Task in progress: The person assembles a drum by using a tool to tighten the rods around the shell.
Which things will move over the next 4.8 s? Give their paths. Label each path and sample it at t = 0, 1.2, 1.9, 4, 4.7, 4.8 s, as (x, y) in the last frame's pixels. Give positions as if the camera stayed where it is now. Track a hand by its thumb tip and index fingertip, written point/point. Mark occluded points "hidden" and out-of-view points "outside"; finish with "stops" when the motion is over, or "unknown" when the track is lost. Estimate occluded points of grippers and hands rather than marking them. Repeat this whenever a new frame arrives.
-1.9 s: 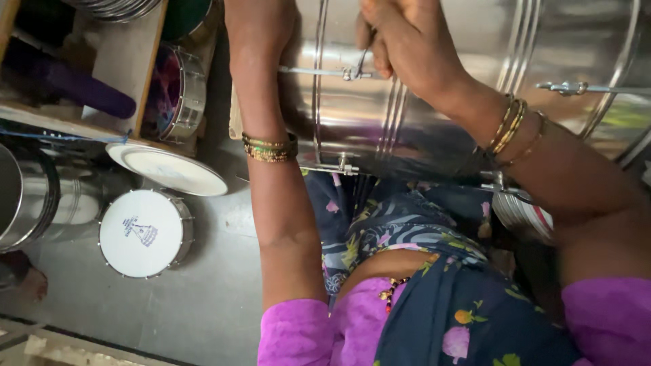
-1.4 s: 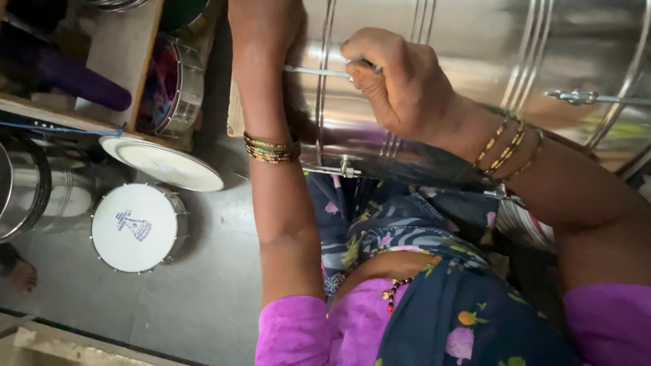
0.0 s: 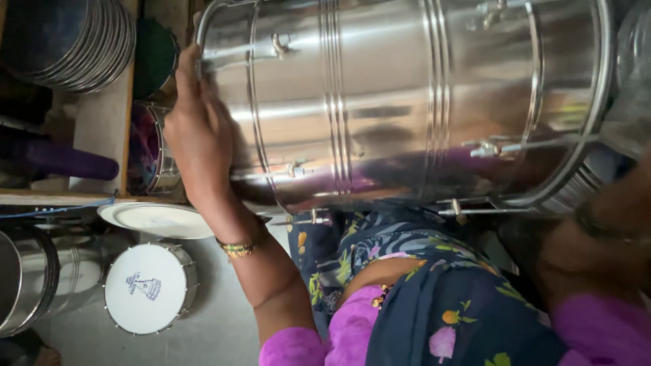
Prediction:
stainless steel barrel drum: (392, 102) (392, 92) (383, 70) (374, 93) (370, 97) (377, 96)
small metal wrench: hidden (620, 47) (624, 20) hidden (518, 37) (495, 48)
left hand: (204, 86)/(190, 49) (225, 121)/(213, 115) (223, 134)/(209, 124) (228, 113)/(216, 113) stops
right hand: (635, 63)/(635, 49) (583, 53)/(582, 62) (584, 27)/(579, 33) unknown

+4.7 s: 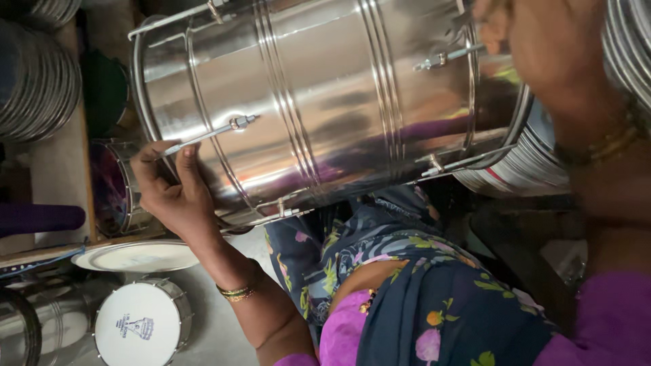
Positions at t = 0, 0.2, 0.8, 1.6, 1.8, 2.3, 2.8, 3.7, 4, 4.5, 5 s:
small metal wrench: (466, 18) (447, 32) (455, 71) (449, 74) (451, 89) (444, 37) (494, 85) (473, 72) (456, 41) (452, 24) (443, 86)
right hand: outside/(491, 19) outside/(459, 15) (449, 76)/(449, 73) (453, 76)/(459, 81) (447, 114)/(456, 117) (449, 5)/(443, 22) (492, 100)/(492, 111) (480, 82)/(487, 76) (471, 1)/(468, 29) (462, 16)/(460, 24) (437, 106)/(446, 121)

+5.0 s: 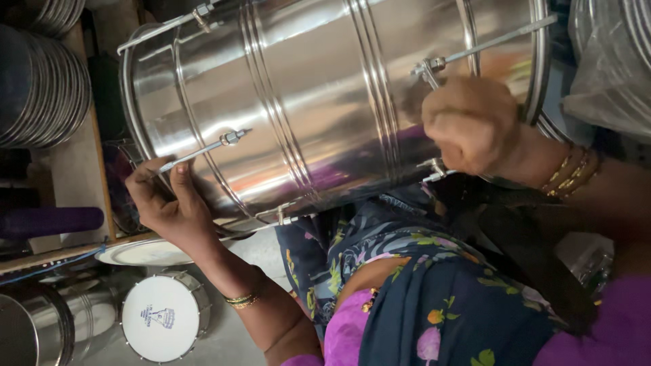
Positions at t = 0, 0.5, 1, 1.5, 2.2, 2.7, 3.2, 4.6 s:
stainless steel barrel drum: (325, 107) (326, 106) (327, 103) (325, 106) (334, 100) (333, 102) (330, 101) (336, 99)
small metal wrench: (436, 87) (436, 44) (443, 94) (435, 39) (439, 36) (441, 33) (467, 78) (439, 42)
right hand: (431, 108)/(441, 123) (456, 7)/(453, 31) (442, 129)/(447, 134) (442, 23)/(448, 35) (475, 111)/(467, 116) outside/(444, 22) (481, 82)/(473, 94) outside/(443, 19)

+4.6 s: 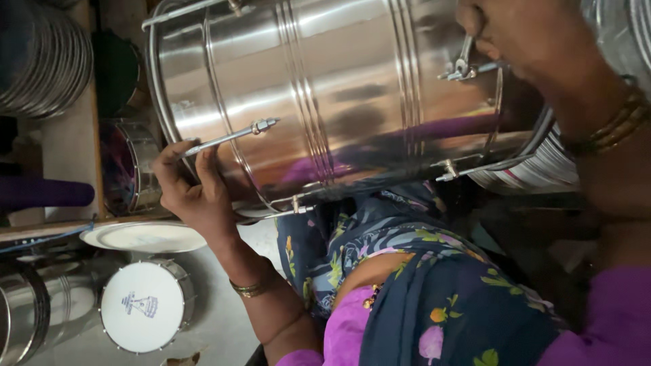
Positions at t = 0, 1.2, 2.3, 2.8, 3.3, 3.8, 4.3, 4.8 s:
stainless steel barrel drum: (356, 94) (351, 89) (354, 83) (357, 88) (357, 85) (368, 77) stops
small metal wrench: (468, 45) (466, 53) (484, 44) (478, 81) (361, 101) (301, 133) (294, 76) (289, 119)
left hand: (200, 147)/(188, 146) (191, 142)/(179, 141) (191, 142)/(179, 139) (198, 137)/(185, 138) (211, 137)/(191, 137) (221, 140)/(196, 139) (214, 143)/(191, 132) (211, 145)/(196, 132)
right hand: outside/(474, 23) (479, 46)/(486, 44) (490, 13)/outside (479, 113)/(498, 117) (382, 103)/(391, 85) (316, 160)/(312, 169) (278, 19)/(289, 49) (297, 127)/(299, 136)

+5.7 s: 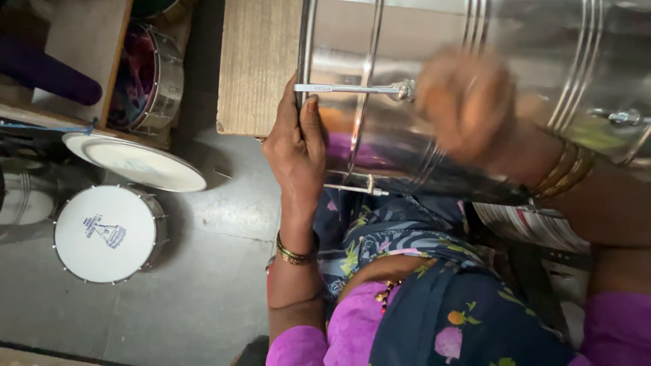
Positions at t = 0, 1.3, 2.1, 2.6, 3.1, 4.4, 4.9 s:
stainless steel barrel drum: (521, 79) (511, 84) (514, 83) (518, 86) (516, 83) (506, 86) (508, 85)
small metal wrench: hidden (437, 68) (435, 56) (419, 67) (420, 103) (408, 66) hidden
right hand: (429, 78)/(425, 72) (438, 56)/(444, 79) (457, 15)/(449, 23) (432, 13)/(430, 27) (411, 120)/(413, 119) (408, 9)/(411, 35) (408, 100)/(405, 93)

